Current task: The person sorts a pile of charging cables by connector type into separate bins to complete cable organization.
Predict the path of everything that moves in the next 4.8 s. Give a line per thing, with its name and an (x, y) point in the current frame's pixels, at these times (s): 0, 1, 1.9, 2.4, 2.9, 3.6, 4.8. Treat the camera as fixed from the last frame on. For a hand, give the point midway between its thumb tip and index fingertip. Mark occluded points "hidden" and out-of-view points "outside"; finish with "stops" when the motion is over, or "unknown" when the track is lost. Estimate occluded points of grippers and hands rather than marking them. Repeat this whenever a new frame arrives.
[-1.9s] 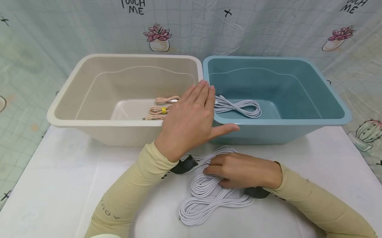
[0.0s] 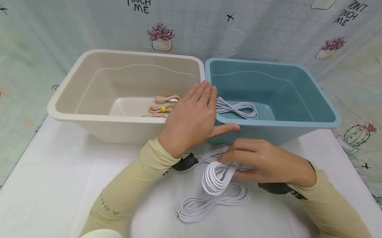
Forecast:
coiled white USB cable: (226, 174) (247, 156) (278, 102) (286, 73) (281, 51) (265, 52) (245, 74)
right hand: (225, 169) (252, 151) (280, 102) (282, 75) (279, 48) (260, 48) (241, 72)

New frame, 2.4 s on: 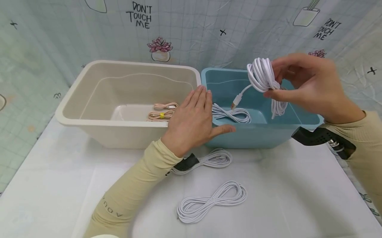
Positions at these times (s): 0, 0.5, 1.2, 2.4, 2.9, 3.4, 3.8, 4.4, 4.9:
coiled white USB cable: (269, 81) (265, 63) (253, 63) (237, 82) (236, 84) (231, 110) stops
right hand: (268, 82) (264, 59) (249, 59) (233, 80) (232, 83) (231, 82) (231, 79) (231, 76) (232, 83)

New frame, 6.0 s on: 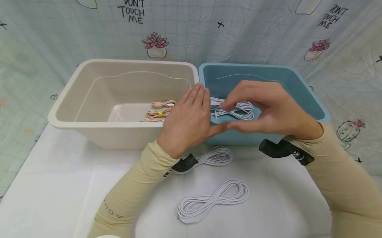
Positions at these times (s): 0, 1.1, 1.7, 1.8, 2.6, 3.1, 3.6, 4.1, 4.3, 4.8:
coiled white cable: (202, 159) (202, 159) (202, 159) (202, 159) (202, 159) (202, 159) (201, 158) (200, 158) (199, 159) (197, 166)
right hand: (225, 120) (209, 169) (204, 175) (203, 175) (198, 166) (197, 165) (198, 164) (197, 163) (197, 163) (200, 164)

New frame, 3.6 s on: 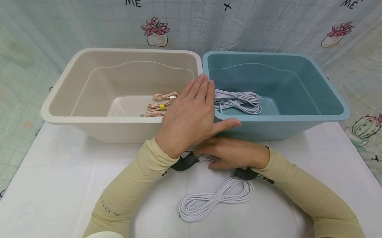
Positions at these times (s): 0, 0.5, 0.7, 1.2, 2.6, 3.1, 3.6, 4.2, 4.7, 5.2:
coiled white cable: (204, 158) (203, 158) (202, 159) (199, 167) (204, 170) (211, 172) (216, 175) (220, 180) (217, 179) (214, 178)
right hand: (201, 162) (200, 161) (200, 160) (203, 162) (207, 161) (213, 161) (218, 164) (221, 170) (222, 173) (225, 163)

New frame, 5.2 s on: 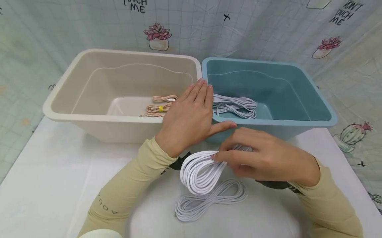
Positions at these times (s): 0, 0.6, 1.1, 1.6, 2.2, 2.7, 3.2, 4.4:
coiled white cable: (215, 165) (225, 140) (234, 116) (240, 91) (242, 72) (240, 66) stops
left hand: (220, 107) (212, 99) (213, 104) (223, 106) stops
right hand: (222, 161) (234, 138) (244, 113) (248, 92) (249, 76) (247, 70) (243, 65) (242, 66)

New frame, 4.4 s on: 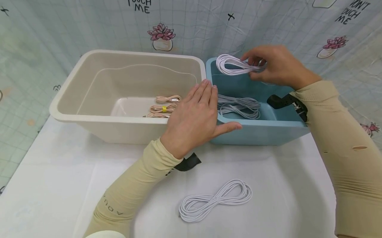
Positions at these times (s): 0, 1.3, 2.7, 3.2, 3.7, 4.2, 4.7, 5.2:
coiled white cable: (242, 65) (237, 99) stops
right hand: (246, 66) (241, 75) (221, 137) (207, 170) (202, 186) (202, 201) (204, 201) (203, 205)

